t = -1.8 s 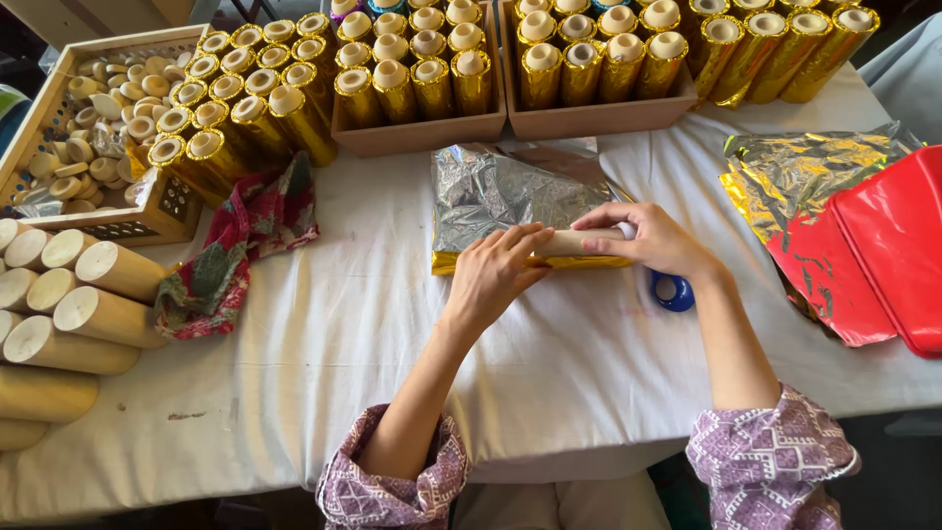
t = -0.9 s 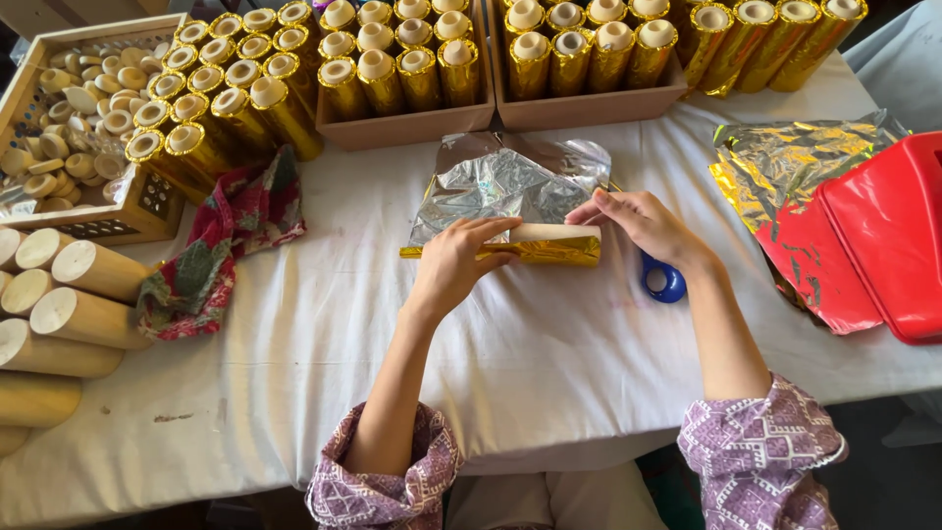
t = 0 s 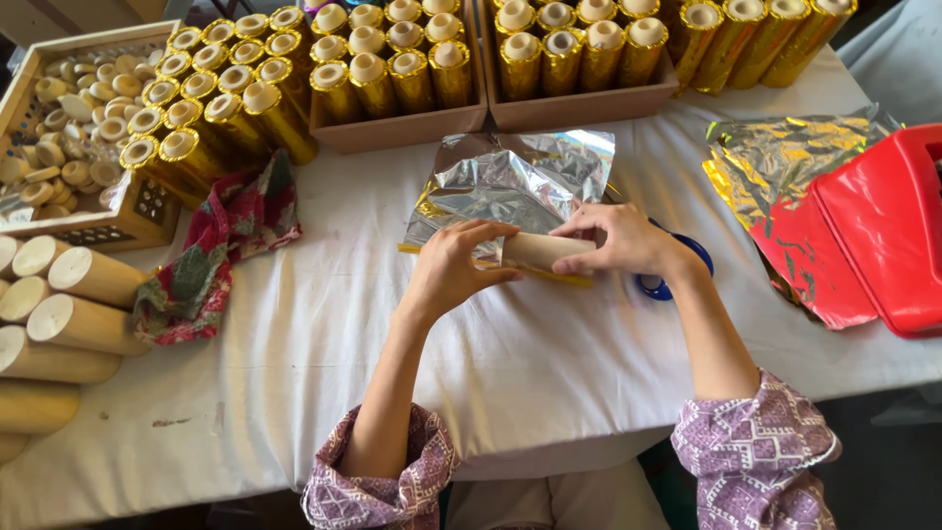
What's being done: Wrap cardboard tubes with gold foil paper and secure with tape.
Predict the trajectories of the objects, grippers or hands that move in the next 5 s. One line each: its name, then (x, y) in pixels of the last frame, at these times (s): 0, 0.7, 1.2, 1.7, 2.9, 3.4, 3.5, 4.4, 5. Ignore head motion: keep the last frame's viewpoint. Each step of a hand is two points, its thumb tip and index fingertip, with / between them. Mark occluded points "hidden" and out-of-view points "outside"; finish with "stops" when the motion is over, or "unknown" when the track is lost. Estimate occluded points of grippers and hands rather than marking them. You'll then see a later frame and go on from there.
cardboard tube: (548, 252) (578, 180) (547, 231) (546, 240) (562, 245) (565, 241) (563, 243) (552, 244) (553, 240)
gold and silver foil sheet: (512, 199) (504, 226) (471, 222) (451, 236) (458, 236) (468, 230) (466, 230) (475, 223) (474, 224)
left hand: (520, 275)/(514, 228) (518, 276)/(475, 185) (537, 279)/(509, 198) (499, 283)/(480, 208) (563, 304)/(551, 231) (560, 294)/(559, 241) (557, 284)/(559, 244) (535, 272)/(530, 237) (537, 258)/(535, 218)
right hand: (560, 271)/(554, 237) (601, 196)/(588, 163) (552, 258)/(551, 198) (551, 268)/(544, 222) (560, 274)/(543, 226) (571, 272)/(552, 228) (571, 272)/(552, 228) (563, 276)/(552, 228) (559, 267)/(550, 227)

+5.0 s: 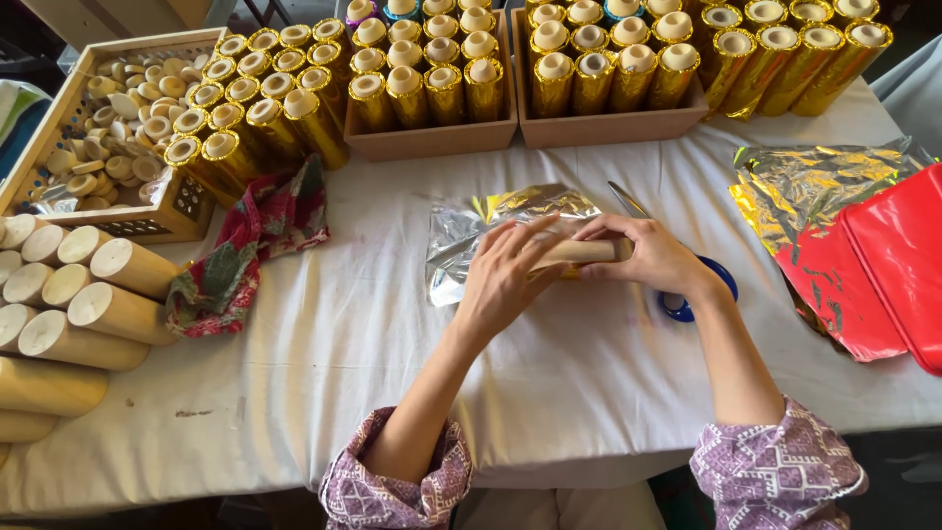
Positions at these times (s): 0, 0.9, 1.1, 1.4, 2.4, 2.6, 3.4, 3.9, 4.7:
cardboard tube: (580, 252) (576, 250) (578, 252) (576, 262) (577, 266) (577, 264) (571, 270) (583, 273) (576, 267)
gold and silver foil sheet: (503, 233) (506, 217) (511, 215) (517, 241) (524, 224) (521, 227) (526, 240) (515, 240) (516, 226)
left hand: (565, 268)/(564, 229) (558, 283)/(559, 234) (557, 280)/(562, 240) (560, 287)/(567, 249) (564, 293)/(564, 253) (568, 289)/(563, 251) (522, 243)/(507, 234) (570, 330)/(565, 323) (566, 282)/(561, 256)
right hand: (584, 279)/(577, 240) (579, 259)/(575, 235) (600, 221)/(593, 218) (600, 208)/(614, 186) (595, 241)/(599, 222) (570, 286)/(560, 241) (575, 278)/(563, 250) (577, 281)/(568, 250) (578, 287)/(569, 255)

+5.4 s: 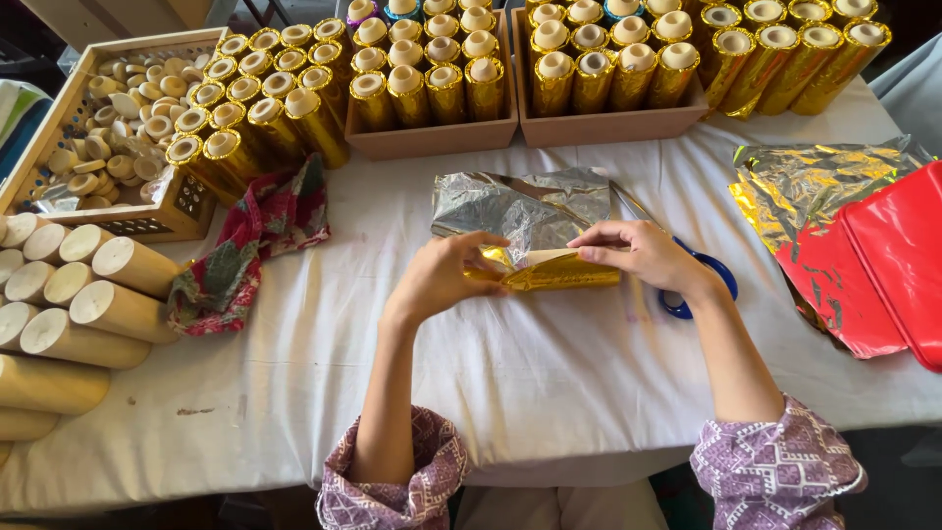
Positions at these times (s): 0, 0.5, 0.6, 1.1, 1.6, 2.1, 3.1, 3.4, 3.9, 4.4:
gold and silver foil sheet: (525, 233) (528, 230) (524, 230) (525, 234) (538, 242) (525, 242) (526, 246) stops
left hand: (502, 292)/(506, 242) (534, 248)/(525, 233) (572, 278)/(560, 254) (559, 285)/(561, 239) (507, 275)/(492, 205) (445, 268)/(426, 221) (548, 279)/(549, 228) (548, 280)/(542, 230) (573, 289)/(566, 240) (559, 276)/(554, 229)
right hand: (585, 257)/(572, 248) (586, 248)/(573, 247) (589, 248)/(576, 248) (578, 279)/(575, 229) (585, 284)/(575, 234) (580, 281)/(576, 236) (584, 279)/(581, 233) (582, 278)/(573, 235) (583, 272)/(579, 237) (576, 287)/(575, 226)

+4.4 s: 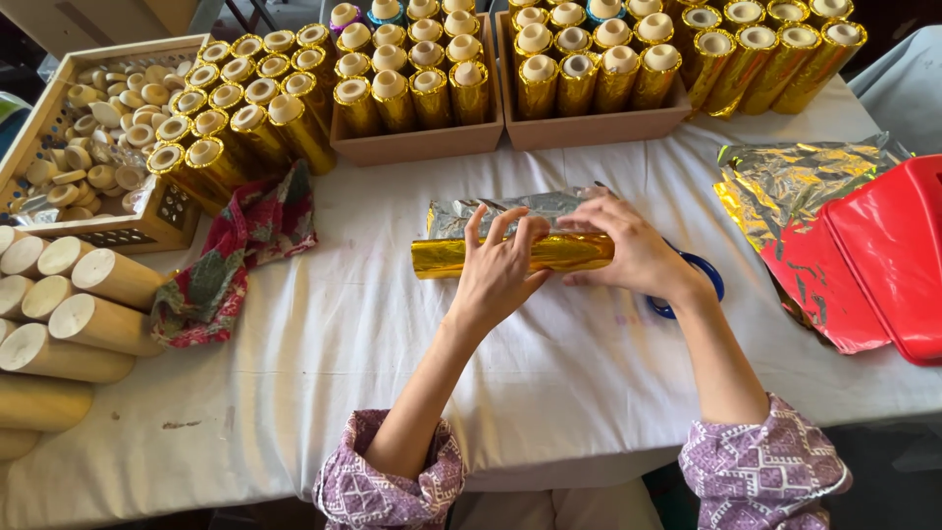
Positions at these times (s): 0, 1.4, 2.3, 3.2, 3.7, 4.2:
left hand: (549, 273)/(544, 226) (544, 210)/(542, 200) (566, 239)/(551, 222) (562, 251)/(551, 231) (563, 252)/(551, 234) (562, 242)/(545, 233)
right hand: (566, 283)/(563, 222) (575, 274)/(567, 230) (569, 272)/(580, 208) (571, 273)/(579, 201) (574, 255)/(585, 181) (566, 269)/(570, 231)

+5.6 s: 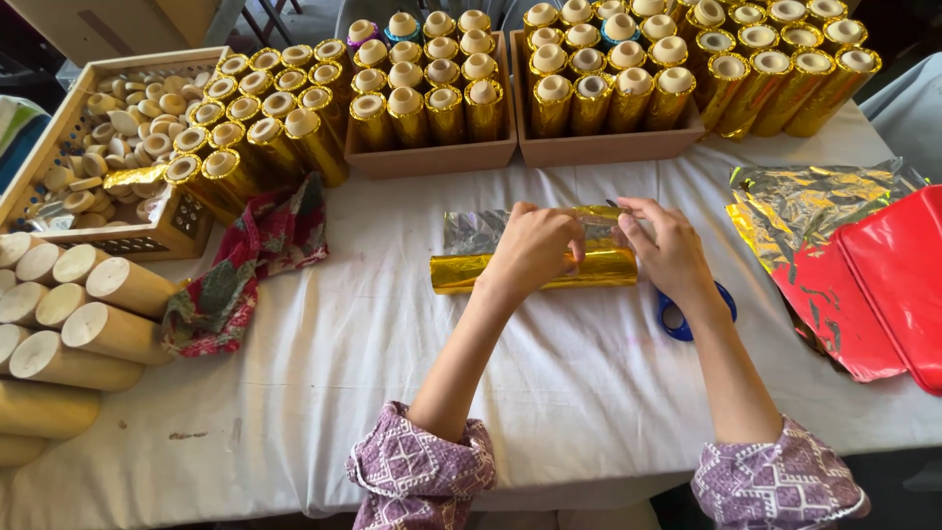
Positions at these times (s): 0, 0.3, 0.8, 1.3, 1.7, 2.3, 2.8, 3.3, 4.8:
left hand: (576, 273)/(576, 261) (571, 270)/(576, 264) (570, 261)/(573, 260) (571, 266)/(571, 233) (570, 244)/(564, 248) (429, 231)/(434, 218) (463, 232)/(430, 216) (541, 236)/(535, 202) (570, 260)/(553, 243)
right hand: (623, 219)/(625, 201) (610, 232)/(616, 195) (598, 273)/(598, 217) (603, 265)/(599, 231) (587, 279)/(592, 247) (596, 271)/(593, 242) (596, 273)/(594, 242) (591, 272)/(592, 241) (592, 267)/(588, 237)

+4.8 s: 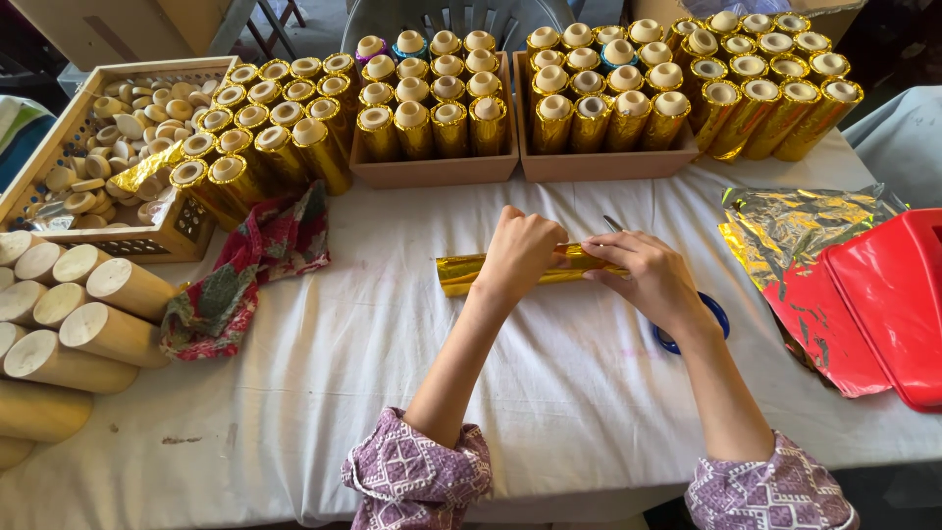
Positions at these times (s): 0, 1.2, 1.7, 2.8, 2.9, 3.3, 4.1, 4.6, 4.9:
piece of clear tape: hidden hidden outside outside outside outside outside (769, 294) (589, 238)
right hand: (592, 274)/(588, 245) (814, 278)/(835, 270) outside outside outside outside outside (762, 305)/(811, 265) (603, 241)/(609, 214)

